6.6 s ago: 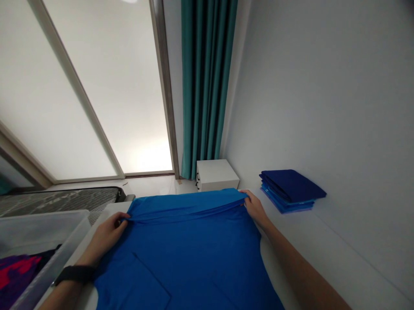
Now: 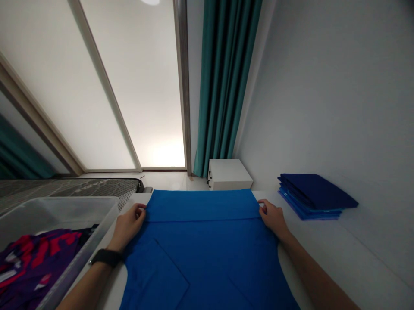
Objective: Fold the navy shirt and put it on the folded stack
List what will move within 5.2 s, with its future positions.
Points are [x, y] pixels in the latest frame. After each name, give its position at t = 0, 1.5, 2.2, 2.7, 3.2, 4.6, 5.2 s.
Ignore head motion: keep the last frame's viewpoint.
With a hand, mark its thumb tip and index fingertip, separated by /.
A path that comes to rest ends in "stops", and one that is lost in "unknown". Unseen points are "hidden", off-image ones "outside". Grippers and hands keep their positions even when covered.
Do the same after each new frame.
blue shirt: [205, 253] [211, 244] [210, 236] [210, 235] [211, 235] [210, 240] [207, 239]
left hand: [145, 211]/[145, 208] [142, 219]/[146, 216] [140, 219]/[146, 219] [140, 219]/[146, 219] [141, 219]/[146, 219] [156, 191]/[157, 194] [155, 190]/[156, 190]
right hand: [261, 208]/[258, 204] [166, 194]/[159, 194] [154, 192]/[153, 194] [156, 194]/[154, 196] [157, 190]/[151, 190] [192, 211]/[187, 202] [194, 209]/[190, 201]

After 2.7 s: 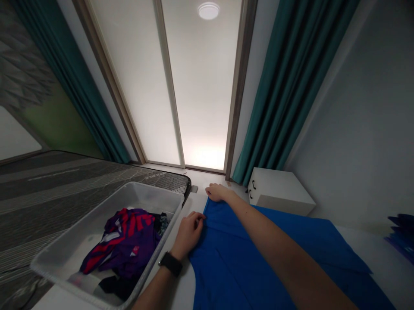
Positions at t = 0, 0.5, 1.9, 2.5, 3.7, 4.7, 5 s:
blue shirt: [274, 263] [275, 263] [272, 268] [270, 267] [258, 260] [264, 274] [265, 278]
left hand: [202, 220]/[206, 221] [202, 220]/[206, 221] [212, 193]/[211, 196] [214, 193]/[212, 192] [211, 191]/[208, 192] [208, 205]/[207, 201] [206, 211]/[206, 207]
right hand: [210, 196]/[208, 197] [211, 193]/[205, 191] [253, 227]/[245, 215] [257, 226]/[249, 215] [331, 214]/[326, 217] [347, 241]/[340, 230] [355, 249]/[339, 234]

